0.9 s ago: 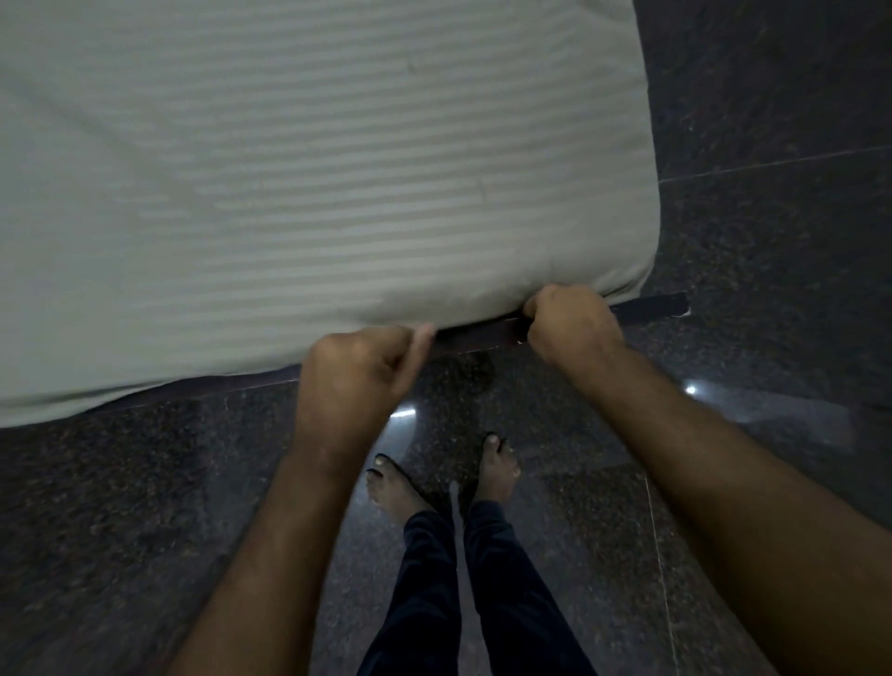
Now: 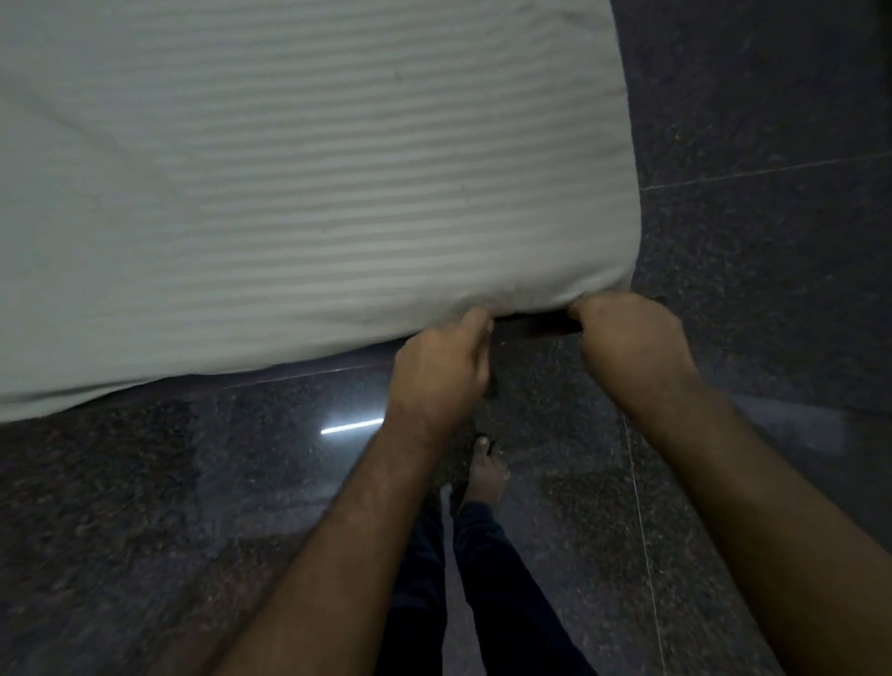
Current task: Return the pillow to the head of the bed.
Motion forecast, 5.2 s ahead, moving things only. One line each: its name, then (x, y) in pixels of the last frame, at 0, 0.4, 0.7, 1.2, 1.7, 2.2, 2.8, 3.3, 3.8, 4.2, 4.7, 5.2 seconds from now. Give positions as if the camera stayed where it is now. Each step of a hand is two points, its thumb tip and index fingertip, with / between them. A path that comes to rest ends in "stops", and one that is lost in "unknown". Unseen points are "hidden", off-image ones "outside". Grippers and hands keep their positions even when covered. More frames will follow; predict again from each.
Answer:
pale green striped bedsheet: (314, 181) (192, 197) (127, 221) (85, 252) (69, 241) outside outside outside outside outside outside outside
left hand: (485, 331)/(482, 331) (186, 374)/(202, 350) (84, 419)/(112, 405) (11, 409)/(56, 392) outside outside outside outside outside outside outside outside
right hand: (595, 319)/(575, 309) (286, 371)/(264, 346) (157, 401)/(159, 376) (73, 431)/(78, 379) (80, 415)/(85, 383) (9, 415)/(25, 408) outside outside outside outside outside outside/(6, 236)

